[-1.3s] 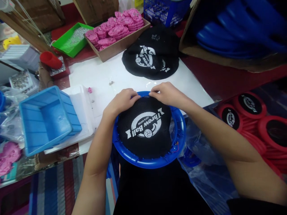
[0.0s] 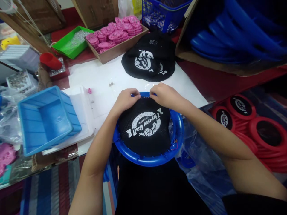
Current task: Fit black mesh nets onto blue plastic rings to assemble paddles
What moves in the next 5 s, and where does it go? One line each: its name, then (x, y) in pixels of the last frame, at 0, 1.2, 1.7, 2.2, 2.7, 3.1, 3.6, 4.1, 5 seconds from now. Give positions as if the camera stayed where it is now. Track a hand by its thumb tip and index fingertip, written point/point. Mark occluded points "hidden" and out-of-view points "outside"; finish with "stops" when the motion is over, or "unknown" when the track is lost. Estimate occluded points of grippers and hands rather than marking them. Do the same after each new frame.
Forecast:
left hand: (139, 96)/(140, 98) (140, 96)/(140, 98) (132, 100)/(133, 100) (138, 99)/(140, 101) (136, 97)/(140, 95) (135, 96)/(142, 98) (134, 96)/(139, 99) (137, 97)/(141, 98) (140, 94)/(140, 96)
right hand: (151, 95)/(151, 99) (144, 95)/(145, 97) (152, 100)/(149, 97) (150, 99)/(147, 100) (146, 97)/(148, 99) (146, 94)/(147, 95) (147, 93)/(149, 94) (147, 93)/(149, 95) (144, 96)/(145, 98)

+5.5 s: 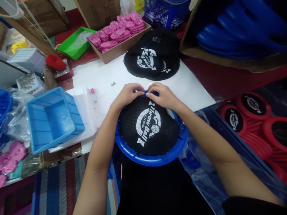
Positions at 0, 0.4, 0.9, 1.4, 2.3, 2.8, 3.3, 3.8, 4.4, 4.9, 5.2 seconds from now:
black Throw Ball mesh net: (149, 125) (149, 124) (148, 123) (148, 124) (146, 126) (146, 124) (154, 125) (155, 123) stops
right hand: (147, 94)/(148, 97) (148, 94)/(151, 97) (148, 91)/(151, 94) (147, 92)/(150, 95) (148, 93)/(147, 96) (148, 94)/(148, 96) (150, 85)/(147, 86) (147, 92)/(146, 94) (146, 92)/(146, 94) (147, 93)/(146, 95) (151, 90)/(149, 92)

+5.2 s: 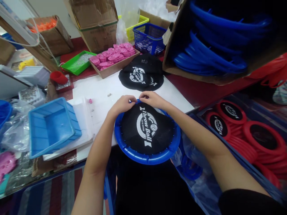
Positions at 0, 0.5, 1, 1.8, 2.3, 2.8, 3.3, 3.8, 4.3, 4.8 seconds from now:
blue plastic ring with pegs: (148, 131) (150, 137) (148, 136) (149, 136) (149, 136) (149, 135) (150, 135) (145, 130) stops
black Throw Ball mesh net: (147, 127) (149, 133) (149, 133) (149, 131) (149, 132) (149, 132) (149, 131) (145, 127) stops
left hand: (133, 103)/(137, 104) (131, 114)/(130, 108) (140, 115)/(139, 112) (137, 106)/(138, 107) (136, 106)/(139, 107) (136, 107)/(141, 109) (141, 104)/(142, 106) (126, 105)/(128, 106) (135, 105)/(138, 104) (134, 101)/(138, 102)
right hand: (142, 99)/(140, 101) (151, 112)/(148, 114) (151, 111)/(150, 113) (149, 104)/(149, 106) (150, 103)/(150, 105) (148, 103)/(146, 105) (145, 103)/(144, 106) (151, 107)/(150, 108) (144, 103)/(143, 104) (144, 100)/(144, 103)

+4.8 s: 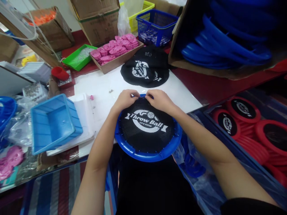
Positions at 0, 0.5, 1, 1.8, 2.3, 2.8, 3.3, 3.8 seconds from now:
left hand: (136, 98)/(140, 98) (134, 98)/(141, 99) (140, 99)/(141, 100) (141, 99)/(144, 101) (141, 100)/(148, 99) (141, 99)/(146, 98) (136, 97)/(135, 98) (133, 98)/(134, 100)
right hand: (147, 96)/(147, 100) (148, 96)/(147, 99) (147, 97)/(147, 99) (149, 95)/(148, 97) (151, 95)/(151, 97) (149, 96)/(149, 98) (156, 92)/(154, 92) (176, 121)/(179, 110)

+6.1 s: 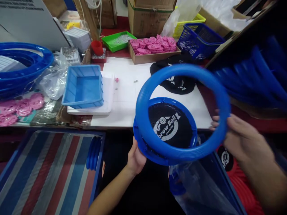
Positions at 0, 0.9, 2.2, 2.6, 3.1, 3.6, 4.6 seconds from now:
blue plastic ring with pegs: (165, 131) (166, 140) (151, 115) (149, 122) (146, 124) (147, 127) (150, 124)
black Throw Ball mesh net: (166, 127) (166, 137) (150, 108) (146, 107) (144, 111) (146, 115) (149, 116)
smooth blue plastic cover ring: (183, 113) hidden (163, 86) (146, 106) (146, 110) (148, 114) (154, 111)
left hand: (136, 138)/(142, 133) (153, 152)/(150, 143) (139, 124)/(139, 118) (165, 140)/(141, 114) (164, 145)/(140, 116) (161, 146)/(140, 117) (159, 148)/(143, 123)

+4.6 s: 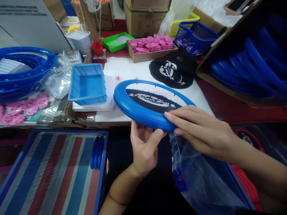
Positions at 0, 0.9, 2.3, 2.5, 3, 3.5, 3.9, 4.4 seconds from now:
blue plastic ring with pegs: (153, 109) (151, 111) (171, 111) (173, 111) (172, 111) (172, 111) (174, 110) (159, 118)
black Throw Ball mesh net: (152, 102) (152, 100) (171, 99) (170, 99) (174, 100) (173, 101) (174, 103) (159, 112)
smooth blue plastic cover ring: (155, 105) (152, 106) (172, 105) (173, 105) (176, 106) (176, 106) (177, 107) (159, 116)
left hand: (164, 128)/(147, 110) (155, 122)/(145, 108) (173, 116)/(149, 98) (172, 116)/(149, 97) (179, 119)/(152, 100) (178, 123)/(151, 102) (174, 124)/(154, 104) (153, 132)/(148, 130)
right hand: (176, 129)/(161, 116) (178, 126)/(166, 112) (204, 121)/(185, 110) (203, 119)/(186, 106) (206, 124)/(190, 112) (203, 129)/(190, 116) (200, 136)/(189, 121) (162, 146)/(159, 140)

